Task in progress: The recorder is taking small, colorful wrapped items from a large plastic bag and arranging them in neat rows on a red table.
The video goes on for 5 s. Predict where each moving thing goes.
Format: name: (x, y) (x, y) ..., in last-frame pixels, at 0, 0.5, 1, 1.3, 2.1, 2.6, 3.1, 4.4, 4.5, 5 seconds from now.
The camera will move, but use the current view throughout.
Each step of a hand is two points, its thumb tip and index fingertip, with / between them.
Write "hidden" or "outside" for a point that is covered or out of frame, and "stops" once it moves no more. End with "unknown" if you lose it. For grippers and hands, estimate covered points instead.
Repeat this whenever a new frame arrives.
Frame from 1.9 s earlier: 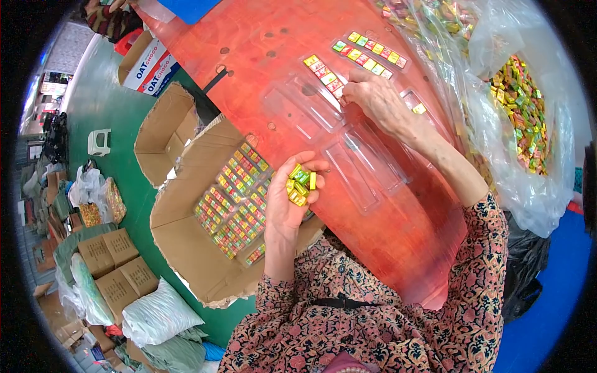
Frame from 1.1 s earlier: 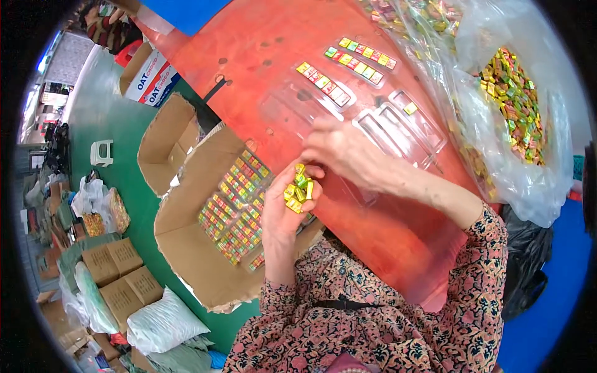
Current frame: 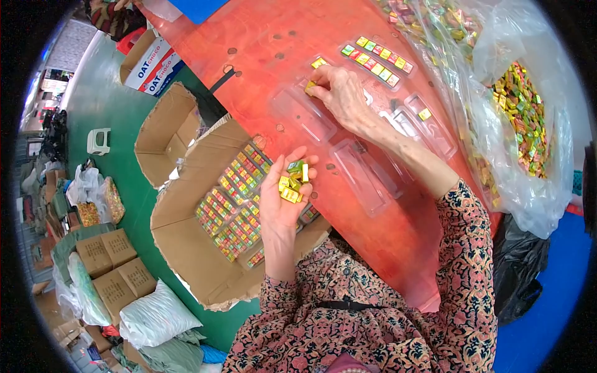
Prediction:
handful of yellow and green wrapped candies: (293, 182) (295, 183) (295, 183) (294, 183) (292, 168) hidden hidden hidden hidden (308, 93)
left hand: (278, 156)/(302, 149) (279, 157)/(302, 150) (280, 159)/(302, 151) (279, 158)/(301, 151) (290, 137)/(302, 132) (351, 87)/(342, 83) (348, 89)/(339, 86) (336, 86)/(326, 84) (337, 84)/(327, 84) (322, 79)/(317, 82)
right hand: (315, 87)/(316, 81) (322, 85)/(322, 80) (381, 79)/(381, 75) (363, 103)/(367, 99) (361, 103)/(363, 101) (360, 103)/(361, 100) (359, 104)/(361, 96) (536, 124)/(534, 123) (534, 127)/(533, 125) (524, 134)/(525, 127)

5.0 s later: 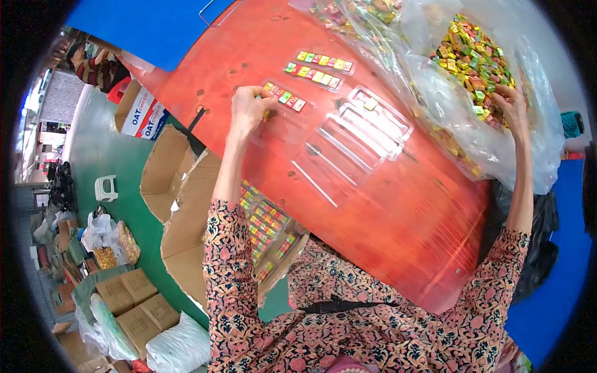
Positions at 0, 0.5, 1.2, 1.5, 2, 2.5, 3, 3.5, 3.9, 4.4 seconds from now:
handful of yellow and green wrapped candies: (267, 114) hidden hidden hidden hidden hidden hidden (267, 108) (254, 126) (308, 142)
green wrapped candy: hidden hidden hidden (393, 80) (305, 104) stops
red wrapped candy: (298, 104) (298, 104) (298, 104) (298, 104) (314, 96) (331, 87) (347, 79) (345, 103) (333, 104) hidden
left hand: (276, 99)/(273, 103) (297, 103)/(288, 102) (298, 104)/(287, 102) (299, 104)/(292, 103) (295, 100)/(289, 99) (295, 98)/(289, 98) (296, 98)/(289, 97) (274, 87)/(275, 95) (236, 105)/(263, 104) (296, 114)/(319, 115)
right hand: (496, 93)/(495, 86) (497, 97)/(497, 95) (492, 78)/(491, 75) (401, 79)/(402, 71) (312, 98)/(315, 94) (308, 104)/(312, 100) (343, 76)/(342, 76) (350, 102)/(353, 103) (338, 93)/(333, 97) (329, 128)/(323, 119)

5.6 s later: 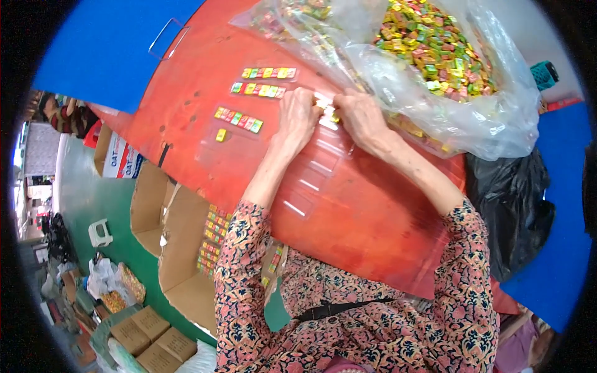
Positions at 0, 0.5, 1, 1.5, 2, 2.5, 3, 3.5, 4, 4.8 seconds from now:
handful of yellow and green wrapped candies: hidden hidden hidden hidden hidden hidden hidden (329, 123) (356, 105) (293, 126)
red wrapped candy: hidden hidden hidden hidden (443, 29) hidden hidden hidden (365, 87) (298, 110)
left hand: (319, 107)/(314, 107) (318, 108)/(312, 106) (316, 111)/(311, 109) (315, 113)/(310, 108) (311, 106)/(306, 104) (350, 87)/(348, 89) (350, 98)/(350, 99) (345, 92)/(347, 94) (361, 66)/(368, 72) (292, 90)/(301, 98)
right hand: (341, 108)/(342, 108) (392, 68)/(392, 64) (425, 14)/(413, 2) (428, 21)/(426, 18) (444, 28)/(440, 30) (425, 21)/(423, 18) (417, 19)/(419, 16) (422, 14)/(416, 18) (406, 14)/(402, 16) (414, 9)/(416, 7)

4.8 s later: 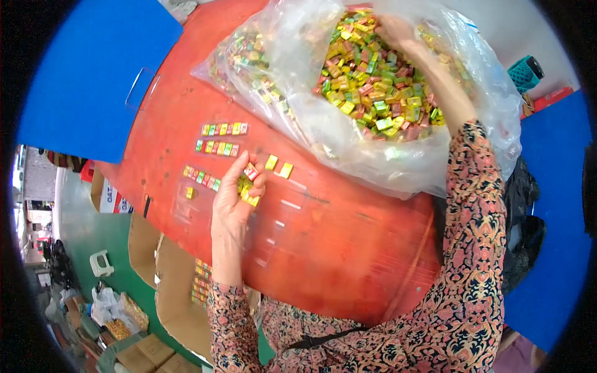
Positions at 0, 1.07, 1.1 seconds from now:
left hand: (242, 152)/(252, 159) (270, 160)/(268, 155) (270, 160)/(268, 155)
right hand: (377, 26)/(379, 22) (287, 155)/(295, 155) (288, 157)/(296, 156)

